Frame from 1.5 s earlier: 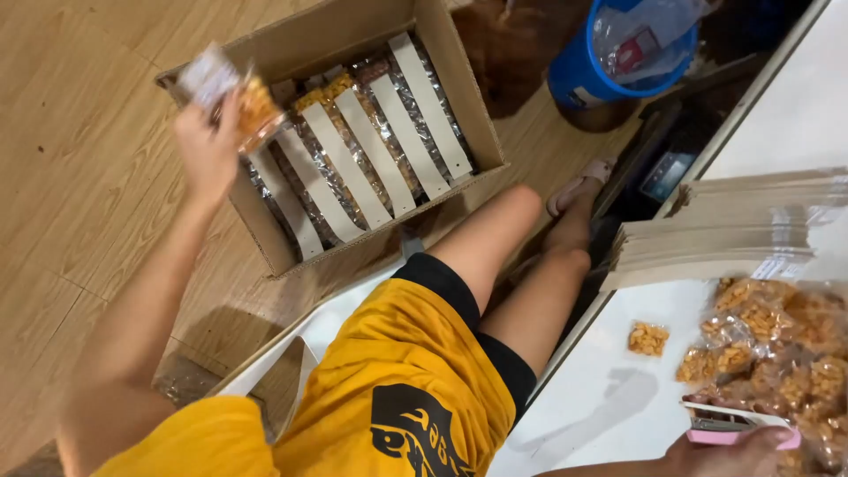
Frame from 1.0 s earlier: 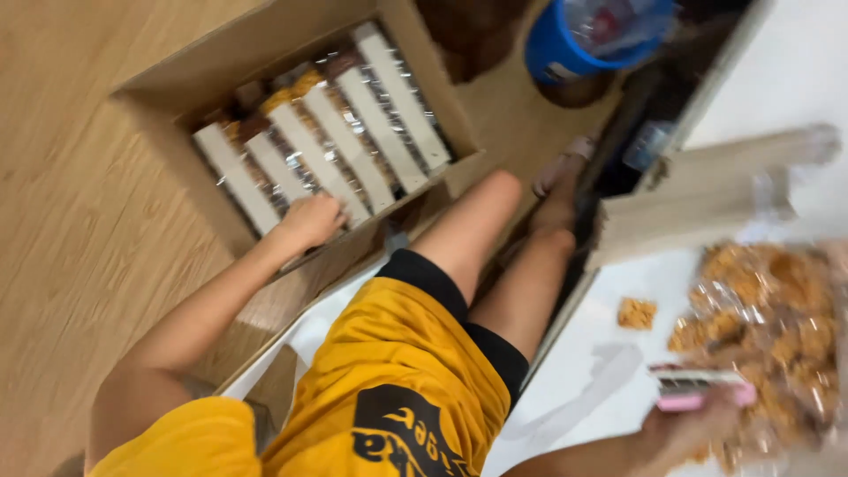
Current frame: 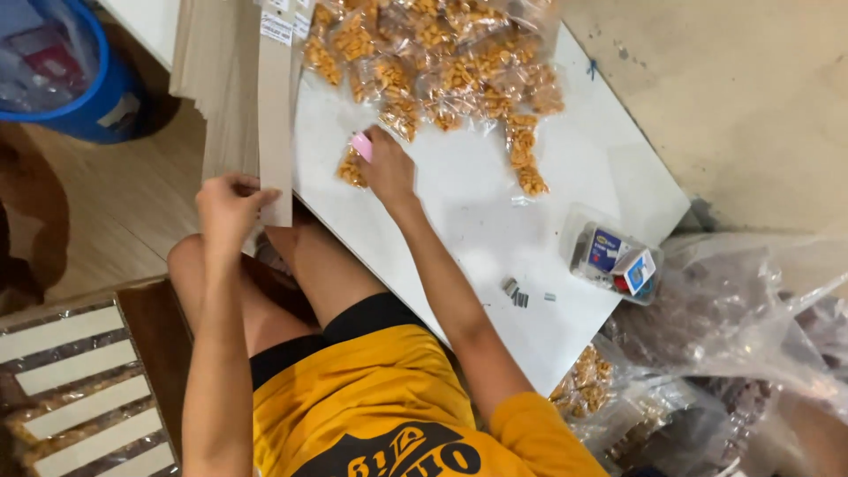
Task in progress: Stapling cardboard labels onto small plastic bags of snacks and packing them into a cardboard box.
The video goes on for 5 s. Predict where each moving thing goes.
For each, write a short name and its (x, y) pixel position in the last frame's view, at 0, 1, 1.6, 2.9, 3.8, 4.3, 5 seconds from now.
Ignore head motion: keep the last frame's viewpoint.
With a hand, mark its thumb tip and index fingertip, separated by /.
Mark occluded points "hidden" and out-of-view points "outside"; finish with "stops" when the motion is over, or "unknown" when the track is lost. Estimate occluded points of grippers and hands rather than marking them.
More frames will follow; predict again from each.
pink stapler: (362, 146) (398, 212) (394, 189) (390, 252) (509, 138) (407, 221) (480, 184)
labelled cardboard strip: (276, 119) (266, 116) (313, 123) (323, 132) (327, 137) (330, 136) (361, 127)
small clear bag of orange snacks: (352, 170) (353, 243) (363, 236) (368, 239) (384, 242) (379, 253) (409, 260)
small clear bag of orange snacks: (521, 136) (521, 136) (521, 136) (521, 136) (515, 135) (371, 234) (411, 233)
left hand: (275, 195)/(256, 191) (321, 201)/(303, 181) (368, 225)/(332, 183) (369, 214)/(379, 228) (376, 215)/(375, 242) (379, 209)/(378, 227) (397, 220)/(392, 242)
right hand: (354, 160)/(363, 139) (375, 236)/(380, 223) (365, 201)/(383, 184) (381, 234)/(376, 236) (496, 144)/(519, 140) (383, 226)/(390, 219) (458, 184)/(485, 174)

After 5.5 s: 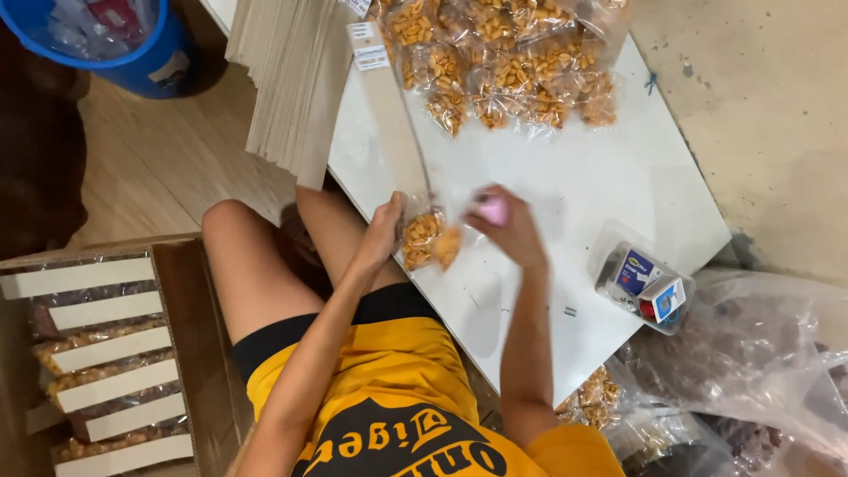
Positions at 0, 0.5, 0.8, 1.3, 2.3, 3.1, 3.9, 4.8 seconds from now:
pink stapler: (490, 209) (457, 175) (467, 180) (450, 169) (417, 183) (446, 153) (451, 294) (431, 293)
labelled cardboard strip: (392, 133) (399, 123) (436, 127) (434, 119) (379, 128) (412, 134) (406, 125) (406, 125)
small clear bag of orange snacks: (420, 232) hidden hidden hidden (415, 236) (421, 234) (422, 199) (422, 199)
small clear bag of orange snacks: (447, 246) (424, 228) (421, 222) (425, 233) (411, 218) (420, 213) (413, 136) (413, 136)
left hand: (398, 190)/(409, 221) (425, 205)/(414, 235) (422, 204)/(417, 226) (427, 216)/(417, 240) (386, 196)/(397, 198) (429, 201)/(397, 165) (416, 210)/(438, 232) (412, 200)/(434, 221)
right hand: (461, 224)/(475, 200) (444, 157)/(473, 149) (456, 161)/(479, 152) (440, 154)/(450, 146) (401, 201)/(405, 172) (442, 132)/(450, 127) (580, 310)/(574, 295) (425, 257)/(422, 234)

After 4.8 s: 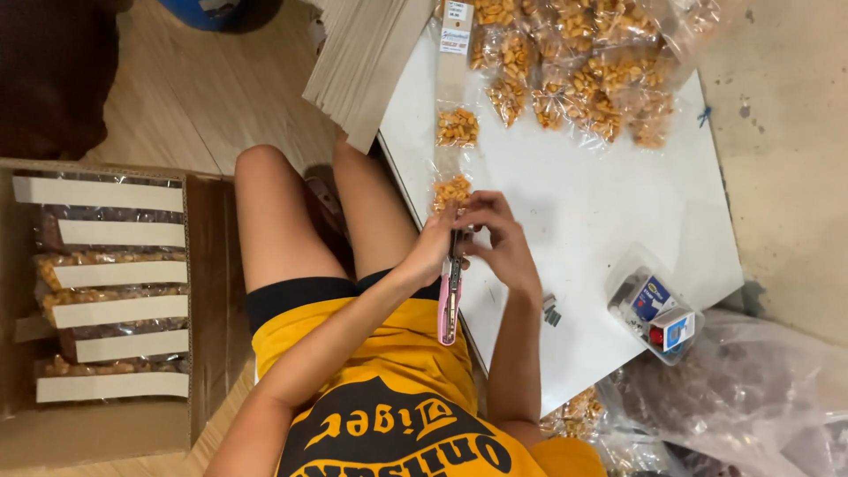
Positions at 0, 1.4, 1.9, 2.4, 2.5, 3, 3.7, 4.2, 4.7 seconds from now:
pink stapler: (450, 285) (533, 130) (503, 183) (494, 132) (482, 127) (558, 110) (462, 111) (535, 87) (440, 150)
labelled cardboard strip: (453, 113) (444, 128) (458, 129) (444, 120) (448, 122) (405, 141) (426, 133) (417, 144) (432, 145)
small clear bag of orange snacks: (452, 191) (446, 218) hidden hidden hidden hidden hidden hidden hidden
small clear bag of orange snacks: (457, 127) (449, 190) hidden hidden hidden hidden hidden hidden hidden
left hand: (449, 190)/(466, 215) (431, 164)/(430, 158) (461, 188)/(441, 151) (452, 194)/(436, 162) (454, 185)/(455, 188) (418, 171)/(420, 184) (438, 173)/(439, 189) (431, 170)/(431, 170) (442, 177)/(439, 177)
right hand: (453, 248)/(456, 225) (502, 138)/(527, 117) (475, 183)/(494, 176) (477, 114)/(479, 130) (460, 114)/(474, 117) (537, 116)/(556, 91) (439, 98)/(455, 100) (542, 82)/(553, 71) (421, 168)/(428, 134)

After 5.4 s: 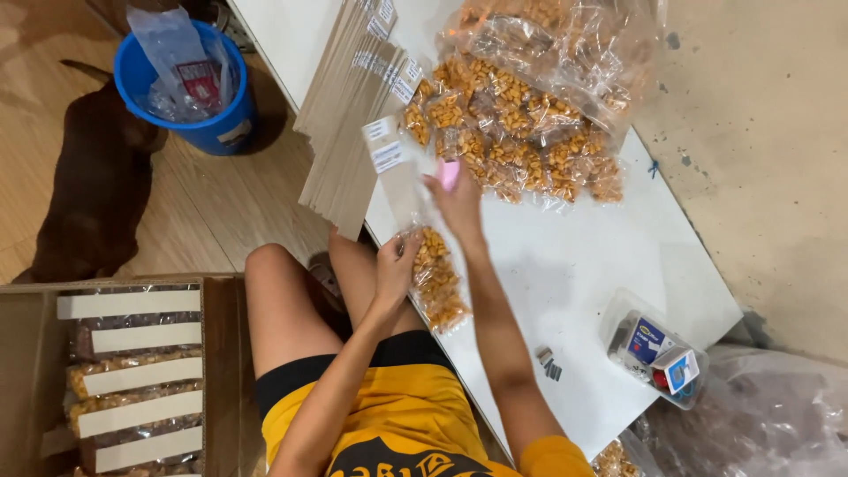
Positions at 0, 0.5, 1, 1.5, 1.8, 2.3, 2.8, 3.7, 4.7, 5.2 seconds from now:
pink stapler: (448, 174) (499, 198) (435, 192) (505, 207) (554, 248) (542, 299) (492, 261) (488, 195) (428, 192) (450, 216)
labelled cardboard strip: (412, 221) (408, 232) (412, 243) (398, 248) (390, 250) (382, 248) (445, 277) (433, 273) (426, 287) (241, 373)
small clear bag of orange snacks: (448, 315) (451, 321) (444, 323) (461, 318) (459, 320) (457, 323) (485, 346) (482, 348) hidden hidden
small clear bag of orange snacks: hidden (453, 240) (417, 254) (404, 248) (396, 249) (394, 250) hidden hidden hidden hidden
small clear bag of orange snacks: hidden hidden (528, 215) (538, 211) (517, 238) (505, 317) (461, 261) (446, 263) hidden hidden
left hand: (423, 237)/(422, 255) (387, 219)/(404, 232) (413, 239)/(414, 252) (385, 227)/(385, 244) (373, 228)/(374, 238) (373, 228)/(375, 240) (417, 242)/(427, 262) (428, 241)/(428, 261) (415, 252)/(423, 255) (306, 397)/(284, 358)
right hand: (421, 182)/(445, 166) (463, 215)/(479, 187) (410, 184)/(433, 169) (491, 218)/(523, 199) (522, 248)/(539, 246) (517, 316)/(523, 303) (465, 267)/(480, 248) (499, 203)/(508, 185) (423, 185)/(419, 186) unknown

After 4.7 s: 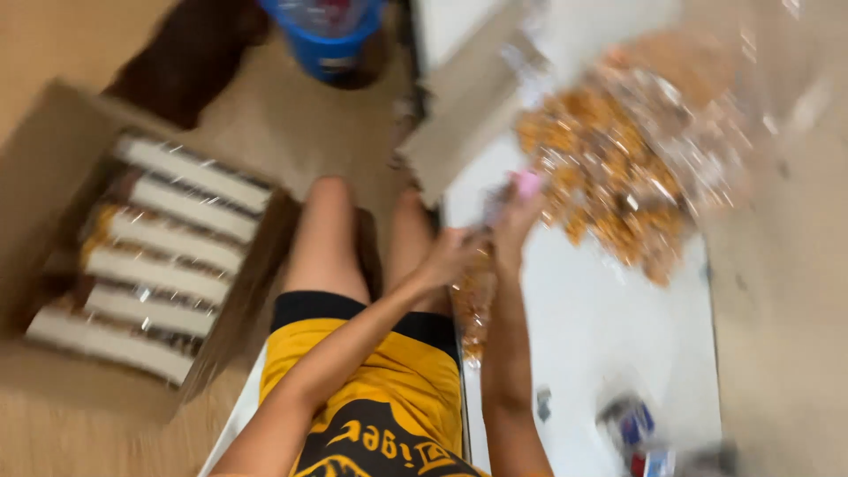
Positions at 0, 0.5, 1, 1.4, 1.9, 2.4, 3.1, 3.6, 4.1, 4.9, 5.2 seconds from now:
pink stapler: (522, 188) (531, 219) (540, 251) (548, 276) (529, 224) (540, 203) (545, 291) (522, 259) (535, 270) (527, 229) (570, 262)
labelled cardboard strip: (477, 272) (339, 264) (151, 303) stops
labelled cardboard strip: hidden hidden hidden hidden (469, 110) (444, 102) (490, 148) (512, 163) (511, 170) (508, 164) (489, 162)
small clear bag of orange snacks: hidden hidden hidden hidden hidden hidden (501, 280) (482, 294) (484, 283) (471, 278) (478, 277)
left hand: (483, 236)/(487, 243) (385, 313)/(380, 269) (232, 325)/(230, 312) (288, 218)/(287, 206) (435, 171)/(431, 144) (434, 183)/(436, 165) (471, 229)/(468, 206) (483, 257)/(484, 231) (479, 253)/(480, 224) (482, 265)/(479, 226) (488, 259)/(486, 261)

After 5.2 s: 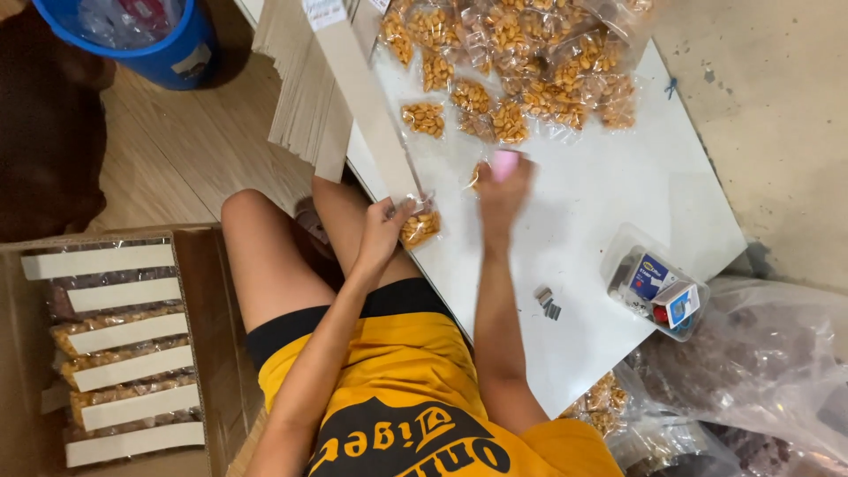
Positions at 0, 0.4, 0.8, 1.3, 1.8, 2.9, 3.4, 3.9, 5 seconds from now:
pink stapler: (504, 164) (464, 187) (451, 158) (420, 136) (522, 157) (449, 129) (490, 162) (411, 129) (416, 171)
labelled cardboard strip: (367, 106) (383, 105) (335, 96) (342, 95) (348, 127) (372, 105) (359, 115) (350, 109) (368, 144)
small clear bag of orange snacks: (420, 228) hidden hidden hidden (425, 235) (430, 236) (428, 238) (417, 242) (436, 255)
small clear bag of orange snacks: (482, 178) (422, 218) (416, 208) (399, 213) (418, 218) hidden hidden hidden hidden
small clear bag of orange snacks: hidden hidden hidden hidden hidden (520, 120) (439, 203) (395, 209) (413, 223)
left hand: (420, 206)/(420, 207) (404, 192)/(414, 201) (413, 189)/(413, 217) (413, 198)/(412, 222) (401, 193)/(408, 208) (416, 189)/(416, 211) (378, 183)/(398, 192) (407, 196)/(405, 211) (400, 193)/(402, 206)
right hand: (474, 163)/(494, 156) (428, 202)/(447, 189) (408, 163)/(451, 148) (400, 131)/(412, 130) (494, 168)/(502, 153) (436, 135)/(462, 116) (455, 176)/(473, 149) (384, 125)/(409, 119) (397, 185)/(409, 158)

